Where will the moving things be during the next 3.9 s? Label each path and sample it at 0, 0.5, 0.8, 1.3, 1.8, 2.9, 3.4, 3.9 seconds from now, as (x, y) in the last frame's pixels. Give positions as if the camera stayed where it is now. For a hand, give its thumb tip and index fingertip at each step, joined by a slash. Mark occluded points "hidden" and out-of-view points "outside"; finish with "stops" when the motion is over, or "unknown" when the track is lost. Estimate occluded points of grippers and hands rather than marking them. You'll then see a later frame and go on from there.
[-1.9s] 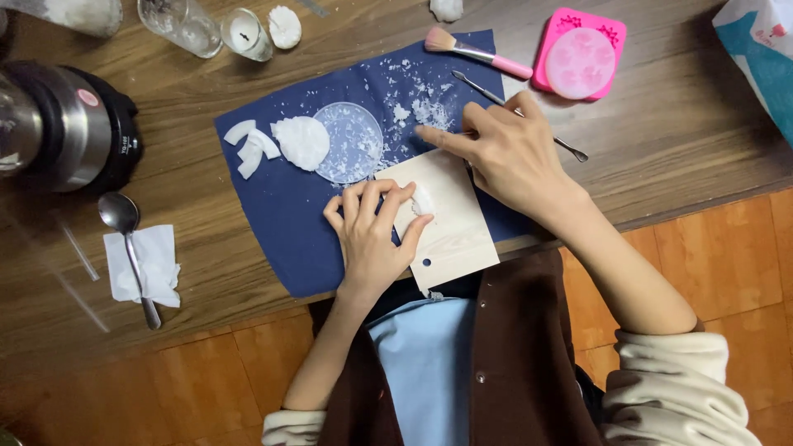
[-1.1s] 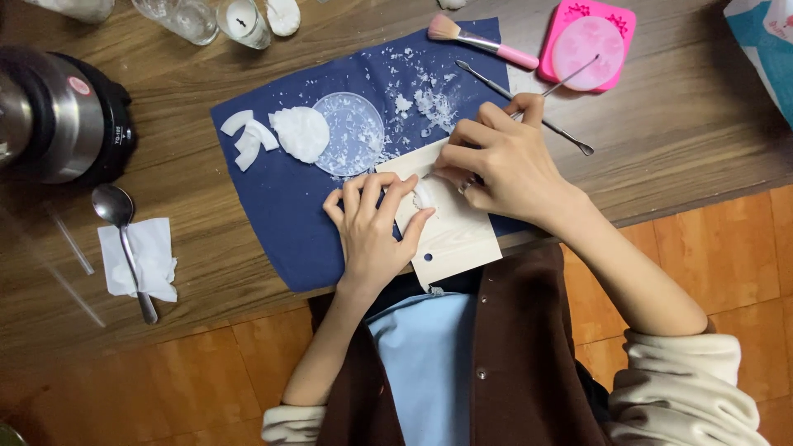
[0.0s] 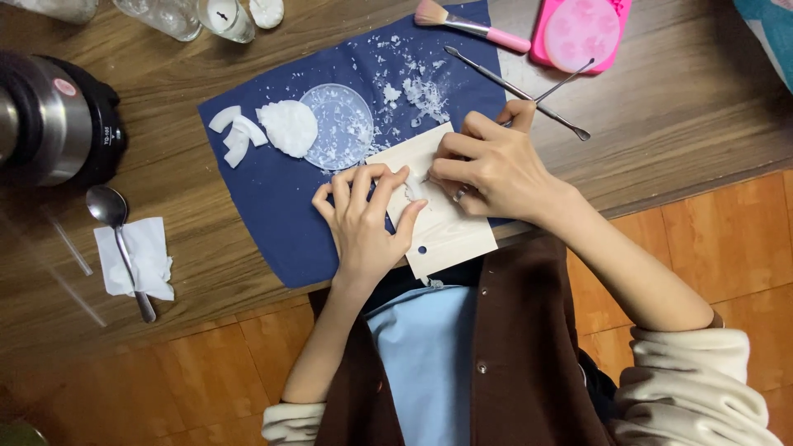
thin metal carving tool with needle-like end: (508, 120) (512, 132) (514, 141) (517, 146) (548, 136) (512, 102) (519, 127) (523, 142)
right hand: (450, 170)/(455, 181) (455, 180)/(458, 190) (459, 189)/(462, 199) (455, 189)/(463, 197) (476, 127)/(429, 103) (456, 153)/(445, 159) (462, 175)/(448, 183) (465, 189)/(453, 195)

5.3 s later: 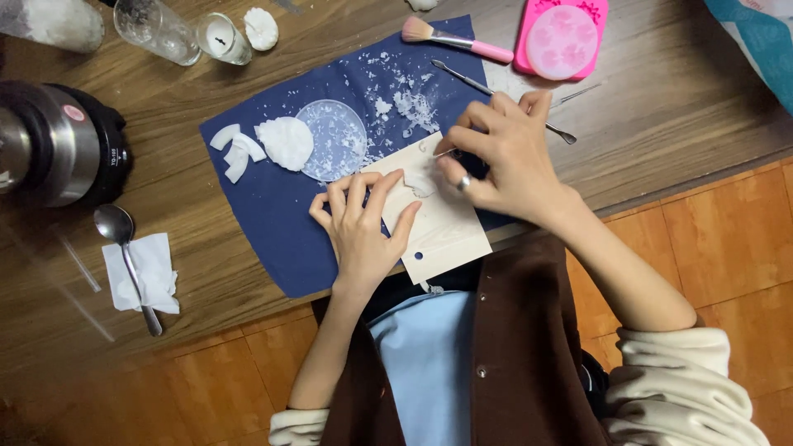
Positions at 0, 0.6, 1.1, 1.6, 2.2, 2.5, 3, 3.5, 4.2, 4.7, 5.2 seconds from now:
small white wax piece: (419, 185) (418, 201) (401, 204) (403, 200) (413, 192) (411, 192) (398, 218) (404, 198) stops
thin metal carving tool with needle-like end: (514, 121) (498, 122) (537, 157) (511, 182) (493, 185) (495, 189) (473, 209) (502, 195) (505, 198) (501, 194) (497, 180)
left hand: (418, 201)/(402, 177) (427, 209)/(412, 196) (414, 200)/(404, 191) (402, 202)/(401, 200) (390, 200)/(405, 195) (388, 199)/(390, 188) (384, 207)/(399, 195) (411, 210)/(402, 178) (415, 206)/(400, 179) stops
right hand: (436, 159)/(450, 156) (426, 146)/(438, 141) (463, 157)/(475, 166) (455, 195)/(445, 196) (433, 197)/(422, 186) (442, 193)/(433, 193) (413, 223)/(419, 215) (439, 194)/(437, 196) (456, 200)/(437, 195) (459, 204)/(428, 191) (454, 192)/(424, 181)

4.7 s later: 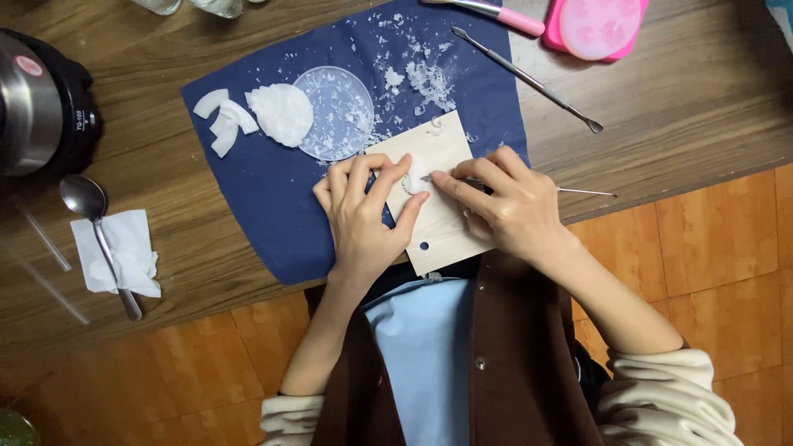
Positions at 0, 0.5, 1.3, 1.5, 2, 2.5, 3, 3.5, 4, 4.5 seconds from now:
thin metal carving tool with needle-like end: (519, 186) (516, 170) (503, 166) (515, 182) (513, 189) (511, 177) (505, 179) (513, 198) (513, 191) (509, 180)
right hand: (471, 193)/(439, 178) (466, 180)/(436, 166) (456, 169)/(429, 152) (460, 185)/(437, 173) (458, 197)/(439, 182) (456, 185)/(432, 166) (449, 184)/(425, 161) (457, 201)/(438, 184) (456, 193)/(437, 178) (451, 186)/(430, 164)

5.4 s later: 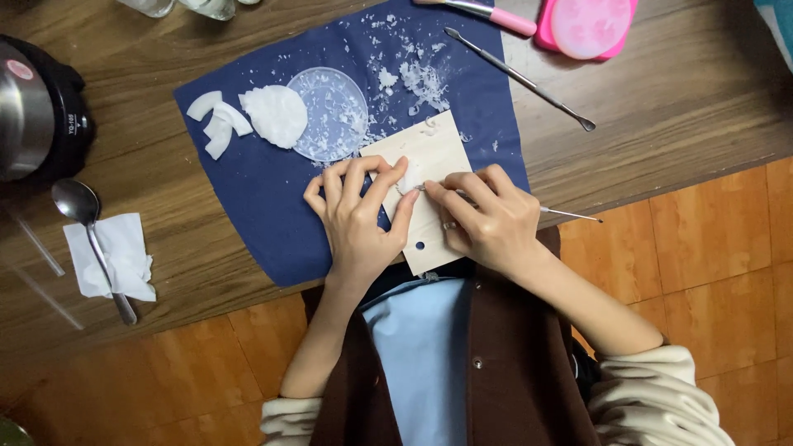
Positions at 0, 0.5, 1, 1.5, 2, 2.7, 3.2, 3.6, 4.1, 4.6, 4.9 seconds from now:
thin metal carving tool with needle-like end: (509, 203) (510, 196) (509, 184) (499, 171) (510, 204) (510, 203) stops
right hand: (450, 201)/(436, 192) (452, 193)/(435, 181) (447, 185)/(430, 170) (445, 168)/(423, 150) (453, 202)/(439, 197) (449, 196)/(440, 195) (449, 194)/(440, 192) (448, 190)/(439, 187) stops

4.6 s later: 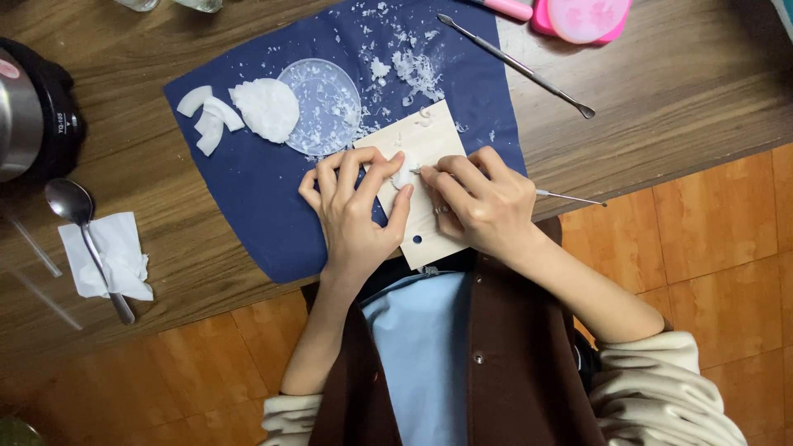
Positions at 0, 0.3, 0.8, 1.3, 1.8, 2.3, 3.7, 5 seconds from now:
thin metal carving tool with needle-like end: (508, 187) (508, 187) (508, 183) (507, 186) (506, 179) (503, 165) (509, 183) (505, 173)
right hand: (445, 182)/(434, 178) (443, 183)/(433, 176) (443, 171)/(431, 169) (443, 178)/(433, 176) (440, 170)/(432, 167) (442, 154)/(428, 148) (442, 179)/(434, 174) (440, 166)/(430, 164)

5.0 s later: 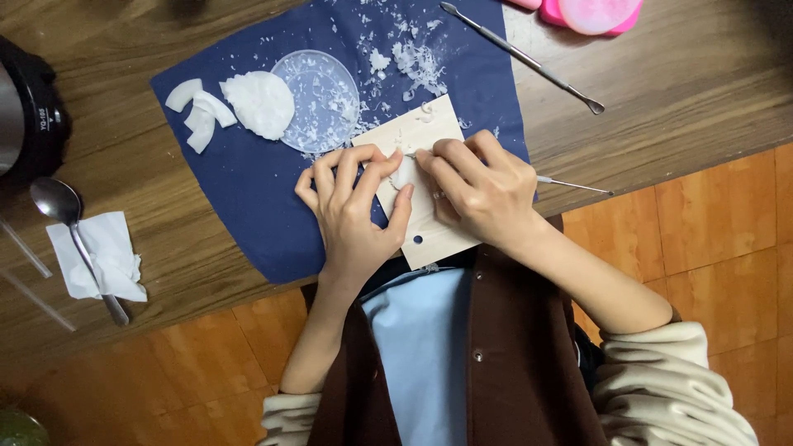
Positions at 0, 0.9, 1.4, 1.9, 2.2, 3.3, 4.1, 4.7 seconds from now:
small white wax piece: (403, 172) (398, 167) (386, 183) (392, 180) (384, 166) (391, 172) stops
thin metal carving tool with needle-like end: (509, 173) (545, 170) (530, 176) (532, 166) (519, 159) (504, 187) (509, 185) (510, 172)
left hand: (409, 184)/(404, 163) (409, 174)/(396, 159) (394, 185)/(380, 162) (386, 179)/(390, 159) (386, 178)/(382, 143) (396, 182)/(392, 158) (399, 180)/(392, 169) (399, 180)/(391, 171)
right hand: (441, 166)/(431, 163) (470, 160)/(437, 153) (463, 186)/(444, 173) (458, 169)/(437, 156) (460, 156)/(441, 137) (433, 188)/(421, 181) (431, 183)/(419, 175) (430, 173)/(419, 164)

